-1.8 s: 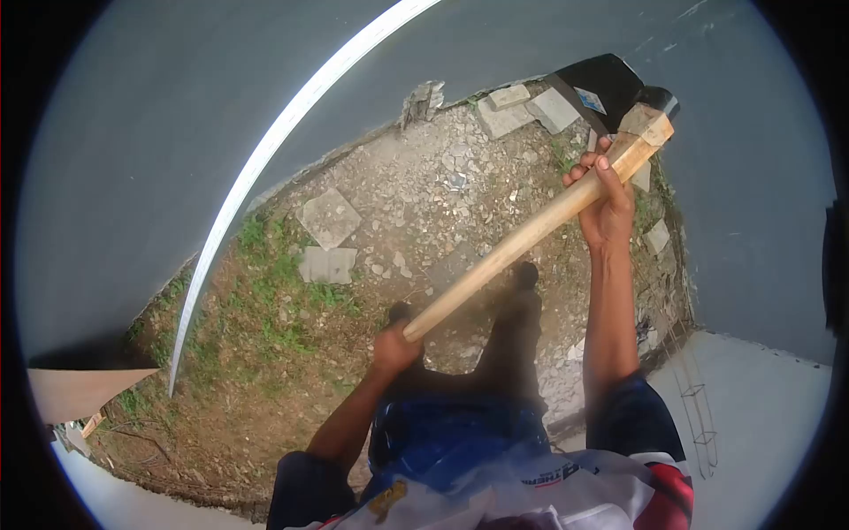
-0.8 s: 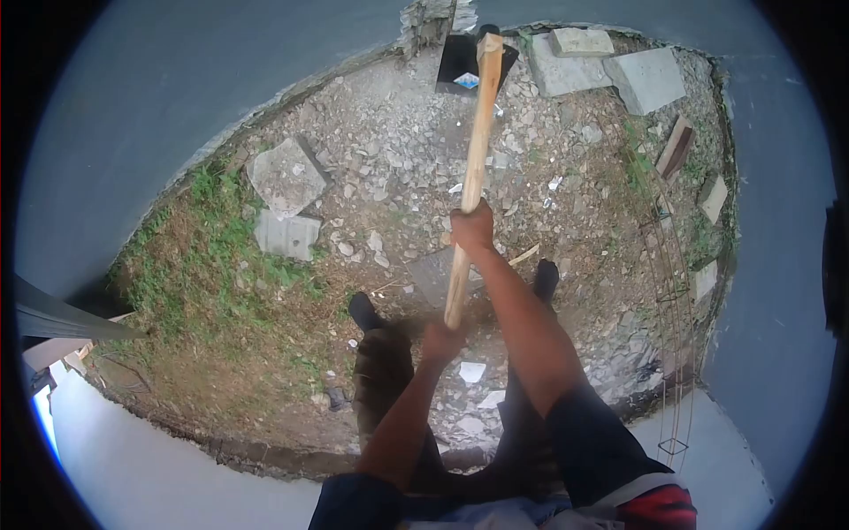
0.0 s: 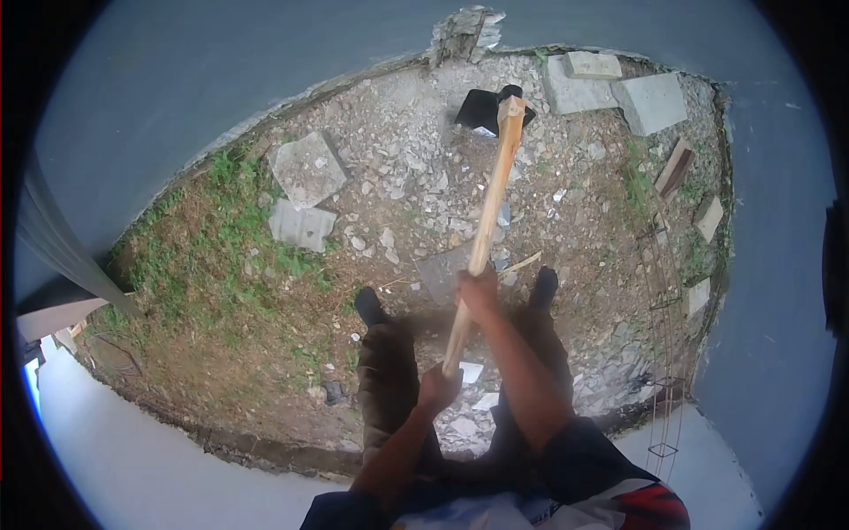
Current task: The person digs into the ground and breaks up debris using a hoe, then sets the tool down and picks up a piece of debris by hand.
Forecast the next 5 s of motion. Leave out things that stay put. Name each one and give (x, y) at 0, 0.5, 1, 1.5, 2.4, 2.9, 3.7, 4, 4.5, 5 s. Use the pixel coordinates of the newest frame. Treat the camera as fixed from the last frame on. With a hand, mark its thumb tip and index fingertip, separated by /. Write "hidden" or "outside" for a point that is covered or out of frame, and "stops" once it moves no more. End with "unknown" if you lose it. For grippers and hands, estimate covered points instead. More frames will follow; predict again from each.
hoe with wooden handle and black blade: (492, 201) (479, 154) (523, 142) (472, 205) (546, 155) (538, 171) (480, 169) (522, 163) (464, 200) (466, 205)
left hand: (458, 371)/(447, 368) (446, 316)/(438, 316) (454, 316)/(445, 313) outside (476, 350)/(458, 345) (454, 339)/(445, 333) (426, 304)/(416, 303) (433, 321)/(424, 317) (472, 384)/(461, 386) (480, 376)/(472, 388)
right hand: (461, 272)/(469, 265) (452, 212)/(460, 211) (471, 206)/(479, 207) (464, 259)/(469, 253) (482, 238)/(487, 235) (467, 242)/(475, 245) (444, 209)/(447, 212) (450, 231)/(455, 234) (445, 292)/(452, 282) (456, 274)/(462, 271)

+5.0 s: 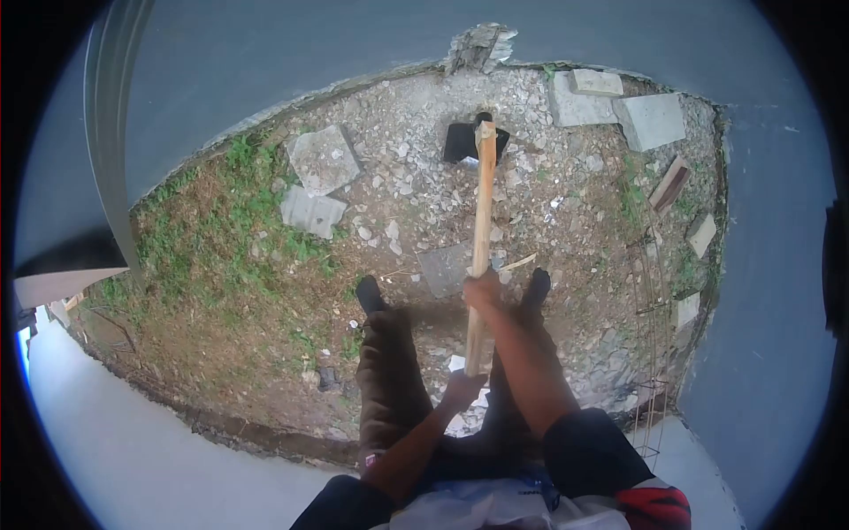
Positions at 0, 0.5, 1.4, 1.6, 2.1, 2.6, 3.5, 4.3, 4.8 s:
hoe with wooden handle and black blade: (483, 216) (514, 160) (515, 217) (496, 284) (516, 294) (444, 371) (535, 276) (534, 312) (518, 252)
flat dark gray tile piece: (447, 269) (447, 269) (447, 269) (447, 269) (447, 269) (430, 324) (398, 318) stops
left hand: (483, 374)/(474, 385) (484, 336)/(472, 342) (490, 359)/(474, 368) (470, 417)/(452, 422) (489, 419)/(470, 423) (385, 468)/(371, 458) (488, 414)/(478, 410) (482, 447)/(475, 441) (508, 389)/(501, 394)
right hand: (469, 277)/(474, 276) (482, 229)/(492, 225) (490, 258)/(494, 260) (473, 313)/(476, 316) (494, 285)/(503, 284) (425, 363)/(432, 361) (507, 312)/(517, 304) (500, 378)/(513, 369) (501, 287)/(512, 277)

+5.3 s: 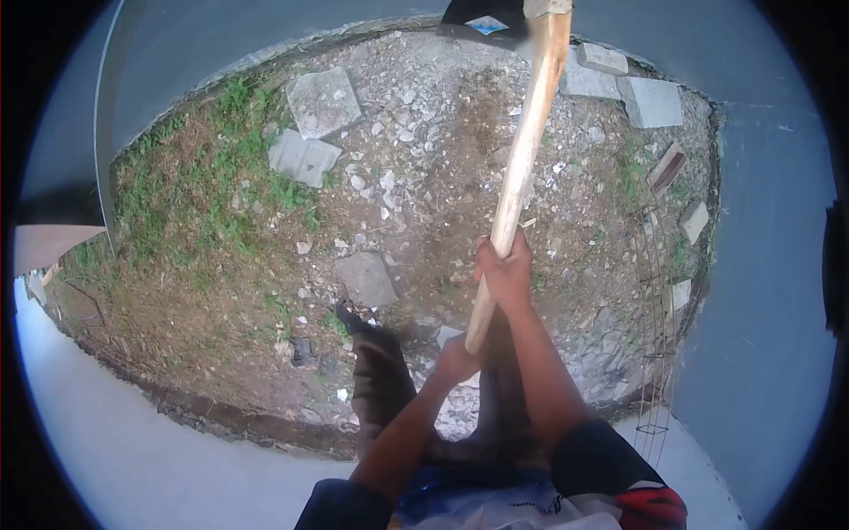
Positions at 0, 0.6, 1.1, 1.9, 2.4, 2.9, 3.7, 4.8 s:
hoe with wooden handle and black blade: (523, 148) (479, 259) (475, 269) (558, 210) (600, 95) (619, 140) (597, 88) (486, 79)
left hand: (485, 346)/(477, 347) (439, 417)/(424, 410) (374, 381)/(370, 353) (312, 260)/(315, 241) (448, 111)/(439, 107) (410, 131)/(409, 123) (411, 108)/(405, 105) (334, 167)/(319, 170)
right hand: (479, 241)/(490, 234) (444, 312)/(453, 306) (447, 249)/(446, 250) (465, 189)/(472, 198) (552, 71)/(559, 86) (537, 78)/(543, 88) (523, 41)/(533, 51) (419, 92)/(426, 101)

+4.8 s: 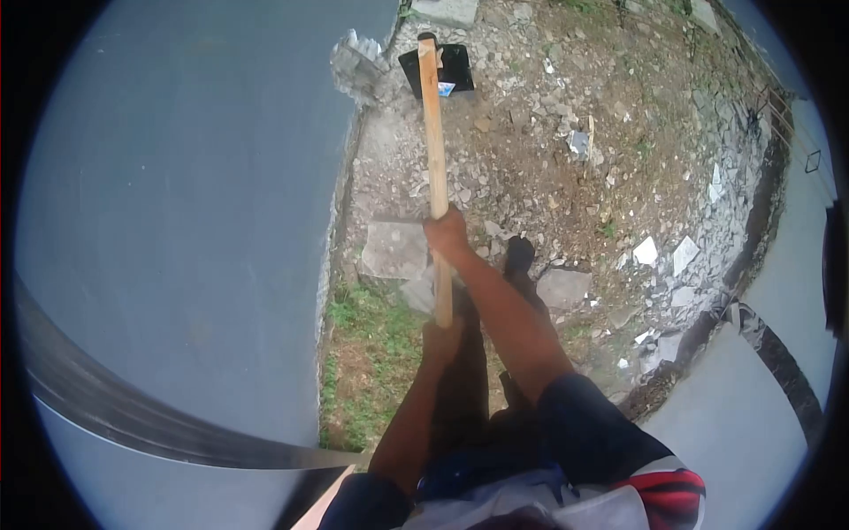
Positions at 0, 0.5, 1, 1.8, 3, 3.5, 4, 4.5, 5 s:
hoe with wooden handle and black blade: (436, 152) (571, 87) (427, 219) (448, 150) (635, 115) (549, 167) (574, 162) (661, 171) (550, 203)
left hand: (462, 321)/(456, 330) (496, 289)/(489, 284) (488, 380)/(480, 382) (468, 328)/(460, 336) (511, 301)/(502, 296) (522, 379)/(513, 371) (537, 318)/(527, 310) (557, 351)/(552, 342) (535, 376)/(527, 362)
right hand: (429, 222)/(438, 215) (504, 186)/(521, 178) (439, 298)/(445, 281) (439, 222)/(445, 215) (555, 198)/(562, 197) (523, 288)/(527, 282) (544, 215)/(546, 217) (601, 265)/(606, 266) (527, 280)/(529, 279)

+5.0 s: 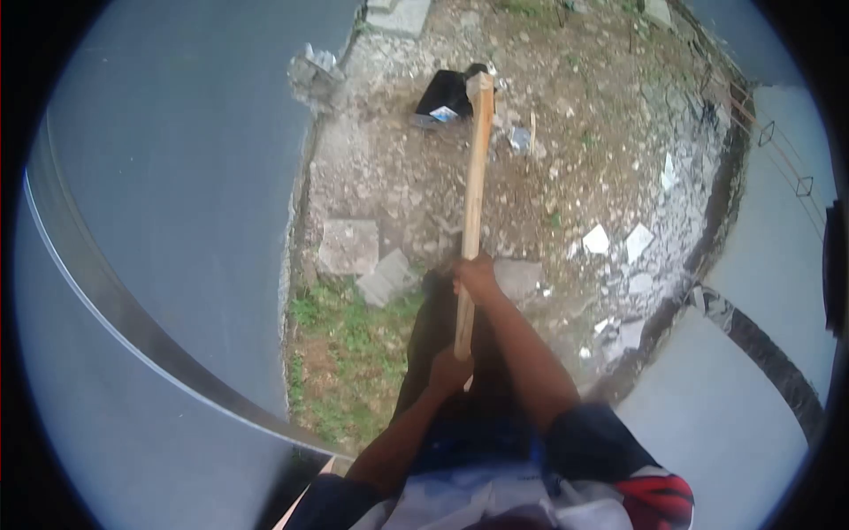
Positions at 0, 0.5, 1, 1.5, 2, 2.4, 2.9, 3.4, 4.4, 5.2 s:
hoe with wooden handle and black blade: (475, 189) (596, 122) (494, 224) (618, 118) (487, 183) (548, 209) (535, 168) (547, 156) (529, 153) (554, 207)
left hand: (474, 353)/(466, 341) (505, 300)/(497, 288) (489, 377)/(478, 380) (546, 257)/(532, 249) (478, 340)/(469, 350) (489, 383)/(476, 380) (504, 289)/(489, 288) (561, 271)/(539, 278) (482, 283)/(476, 271) (493, 379)/(486, 373)
right hand: (455, 259)/(458, 259) (522, 202)/(537, 199) (478, 289)/(485, 284) (574, 158)/(590, 152) (469, 211)/(480, 209) (502, 253)/(511, 249) (508, 205)/(517, 202) (521, 161)/(524, 171) (499, 195)/(502, 196) (501, 294)/(510, 287)

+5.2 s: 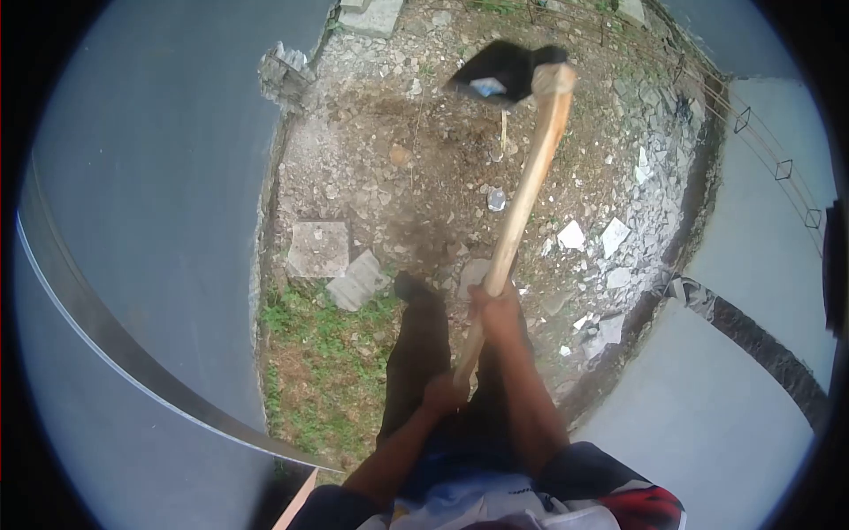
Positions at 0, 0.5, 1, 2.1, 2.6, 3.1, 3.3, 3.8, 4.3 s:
hoe with wooden handle and black blade: (527, 196) (543, 139) (520, 213) (510, 271) (651, 153) (552, 193) (533, 231) (634, 215) (546, 217)
left hand: (471, 379)/(463, 372) (524, 275)/(514, 270) (537, 366)/(529, 374) (514, 415)/(505, 419) (556, 261)/(549, 250) (556, 302)/(543, 306) (518, 358)/(505, 357) (535, 374)/(528, 365) (526, 348)/(516, 351)
right hand: (474, 286)/(483, 279) (524, 182)/(530, 178) (515, 262)/(517, 257) (504, 332)/(506, 323) (604, 189)/(615, 185) (529, 211)/(530, 210) (513, 269)/(519, 259) (564, 313)/(575, 308) (522, 267)/(531, 261)

